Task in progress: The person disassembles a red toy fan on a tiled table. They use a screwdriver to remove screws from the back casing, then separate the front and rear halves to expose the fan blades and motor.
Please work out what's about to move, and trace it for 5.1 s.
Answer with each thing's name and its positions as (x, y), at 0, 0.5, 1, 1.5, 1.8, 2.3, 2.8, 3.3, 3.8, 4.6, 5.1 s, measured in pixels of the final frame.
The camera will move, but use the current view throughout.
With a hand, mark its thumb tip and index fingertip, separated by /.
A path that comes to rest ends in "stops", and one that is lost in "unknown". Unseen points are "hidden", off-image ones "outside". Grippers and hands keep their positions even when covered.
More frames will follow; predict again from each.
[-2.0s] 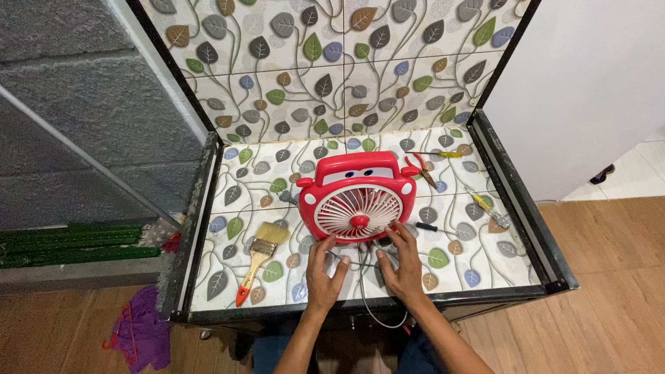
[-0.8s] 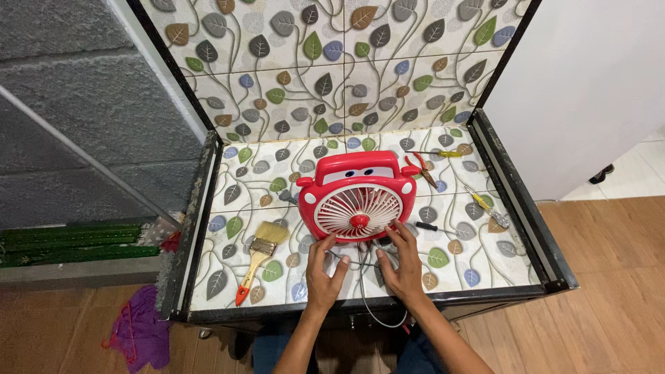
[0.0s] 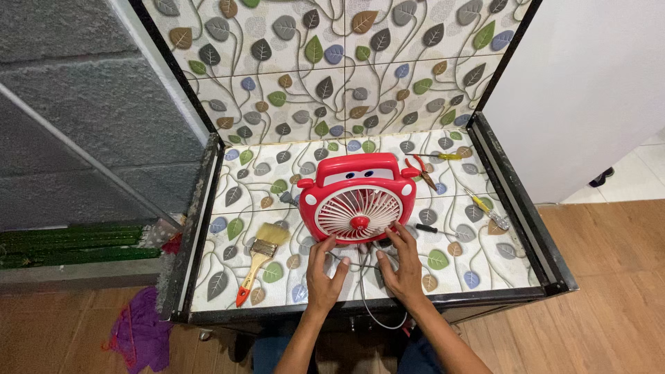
left hand: (347, 259)/(333, 237) (346, 258)/(332, 236) (345, 260)/(340, 252) (329, 250)/(304, 235) (339, 246)/(296, 225) (330, 220)/(317, 207) (328, 226)/(316, 208) (330, 232)/(312, 209) (331, 233)/(315, 211) (326, 236)/(308, 209) (327, 233)/(308, 205)
right hand: (379, 252)/(388, 229) (380, 253)/(389, 228) (386, 250)/(399, 225) (396, 240)/(415, 219) (398, 237)/(421, 215) (401, 211)/(412, 191) (411, 209)/(413, 190) (410, 207)/(412, 189) (417, 193)/(412, 180) (410, 204)/(412, 185) (409, 219)/(418, 193)

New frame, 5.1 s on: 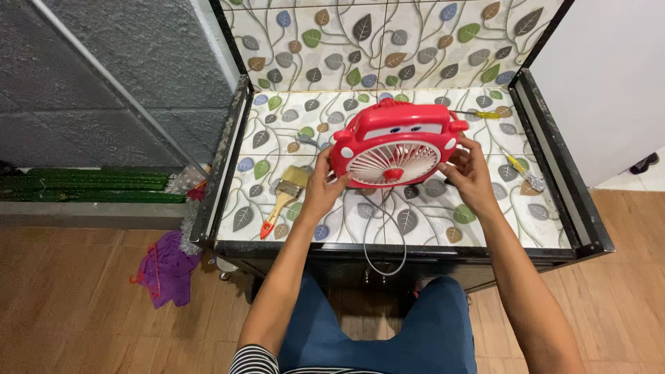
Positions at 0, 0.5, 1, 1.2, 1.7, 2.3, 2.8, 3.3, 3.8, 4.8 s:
red toy fan: (395, 145) (394, 155) (371, 191) (364, 194) (360, 198) (382, 191) (396, 179) (404, 180) (402, 180) (382, 180)
left hand: (352, 174)/(335, 145) (331, 175)/(327, 152) (322, 191)/(314, 174) (312, 189)/(309, 173) (307, 189)/(308, 172) (337, 178)/(332, 164) (350, 172)/(342, 158) (358, 178)/(349, 165) (355, 171)/(347, 157) (337, 166)/(335, 153)
right hand: (440, 166)/(453, 139) (437, 193)/(452, 170) (425, 224)/(425, 205) (446, 194)/(448, 181) (413, 172)/(408, 161) (455, 166)/(455, 165) (450, 185)/(447, 186) (457, 186)/(453, 182) (455, 186)/(454, 183) (431, 199)/(432, 190)

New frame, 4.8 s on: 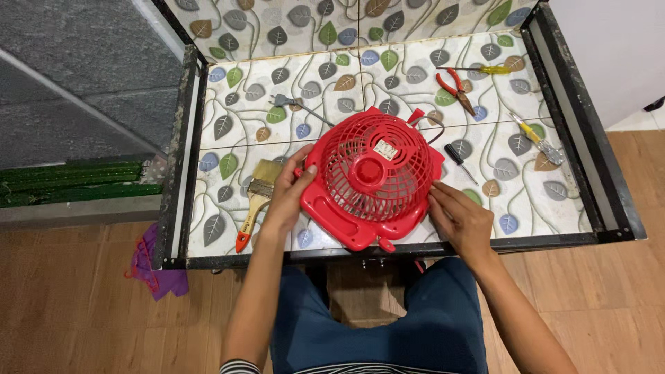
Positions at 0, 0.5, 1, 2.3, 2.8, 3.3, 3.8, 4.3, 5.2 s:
red toy fan: (371, 178) (364, 174) (367, 163) (366, 151) stops
small black-handled screwdriver: (458, 159) (458, 159) (458, 159) (458, 204) (436, 203) (426, 203) (432, 198) (419, 193) (410, 187)
left hand: (315, 168)/(312, 147) (284, 158)/(287, 145) (332, 201)/(296, 168) (330, 192)/(294, 164) (330, 194)/(295, 166) (336, 202)/(306, 173) (400, 208)/(396, 182) (406, 206)/(385, 180) (405, 202)/(393, 179)
right hand: (431, 199)/(432, 189) (422, 206)/(424, 196) (427, 204)/(428, 195) (442, 200)/(440, 199) (421, 202)/(422, 197) (408, 200)/(421, 192) (418, 192)/(424, 183) (410, 191)/(414, 172) (412, 191)/(412, 175)

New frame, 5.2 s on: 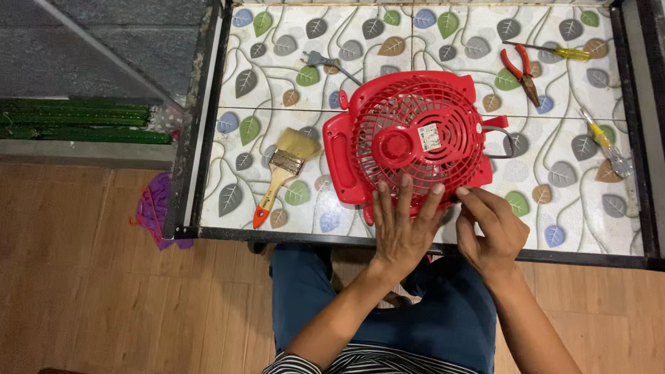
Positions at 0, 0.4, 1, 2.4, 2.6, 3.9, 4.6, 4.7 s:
red toy fan: (408, 143) (408, 143) (408, 143) (412, 147) (415, 148) (424, 134) (424, 128) (424, 128)
small black-handled screwdriver: (457, 198) (460, 200) (470, 199) (486, 201) (476, 206) (428, 212) (414, 211) (409, 212)
left hand: (444, 208)/(439, 188) (445, 208)/(440, 187) (443, 209)/(437, 186) (442, 216)/(423, 190) (443, 219)/(417, 191) (404, 221)/(390, 204) (401, 216)/(390, 199) (399, 216)/(390, 198)
right hand: (458, 202)/(465, 189) (456, 201)/(468, 189) (474, 201)/(481, 186) (495, 201)/(504, 190) (480, 209)/(484, 194) (430, 216)/(436, 198) (414, 219)/(416, 201) (406, 223)/(412, 202)

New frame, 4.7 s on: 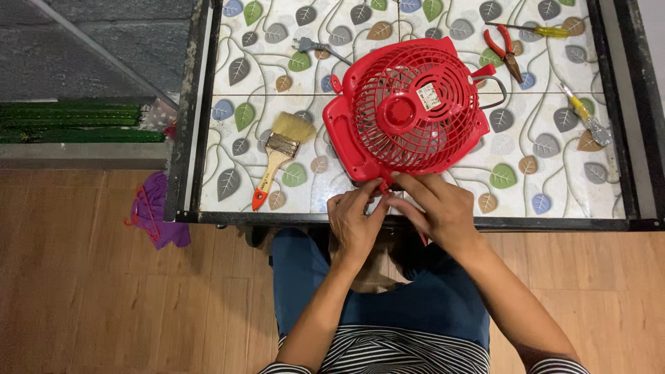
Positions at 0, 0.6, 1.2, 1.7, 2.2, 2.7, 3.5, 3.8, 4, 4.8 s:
small black-handled screwdriver: (397, 187) (392, 193) (398, 188) (397, 186) (402, 182) (405, 188) (405, 184) (441, 178) (458, 181) (434, 186)
left hand: (388, 196)/(379, 179) (389, 198)/(378, 180) (389, 197)/(377, 180) (390, 197)/(379, 180) (390, 198)/(380, 182) (390, 199)/(379, 182) (392, 201)/(382, 184) (390, 201)/(379, 185) (390, 199)/(380, 184) (399, 203)/(389, 182)
right hand: (395, 198)/(400, 176) (392, 199)/(390, 181) (389, 195)/(395, 180) (393, 192)/(397, 181) (395, 187)/(399, 175) (399, 194)/(396, 173) (395, 191)/(401, 176) (433, 181)/(439, 169) (444, 177)/(444, 171) (420, 182)/(421, 179)

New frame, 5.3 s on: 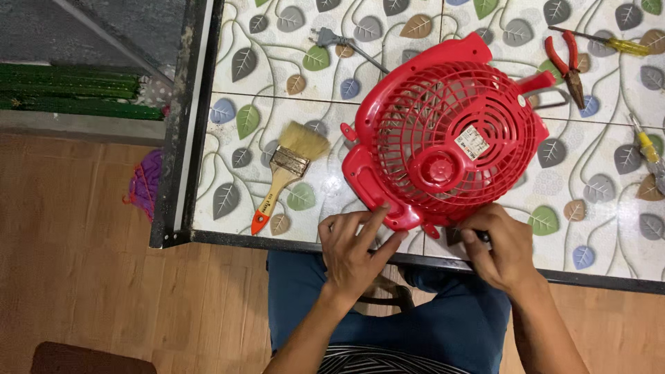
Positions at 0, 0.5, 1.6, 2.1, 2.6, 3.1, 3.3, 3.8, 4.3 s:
red toy fan: (442, 137) (439, 133) (438, 132) (439, 129) (436, 131) (432, 129) (434, 129) (426, 130) (425, 130)
small black-handled screwdriver: (476, 236) (452, 247) (419, 237) (404, 233) hidden hidden hidden hidden (407, 227)
left hand: (403, 233)/(387, 205) (408, 233)/(388, 209) (401, 234)/(387, 206) (403, 237)/(387, 207) (398, 233)/(386, 207) (394, 233)/(394, 215) stops
right hand: (465, 227)/(468, 224) (441, 241)/(441, 234) (414, 242)/(408, 231) (393, 239)/(403, 227) (393, 249)/(383, 220) (392, 239)/(389, 215) (397, 239)/(390, 216) (403, 240)/(402, 223) (400, 233)/(403, 218)

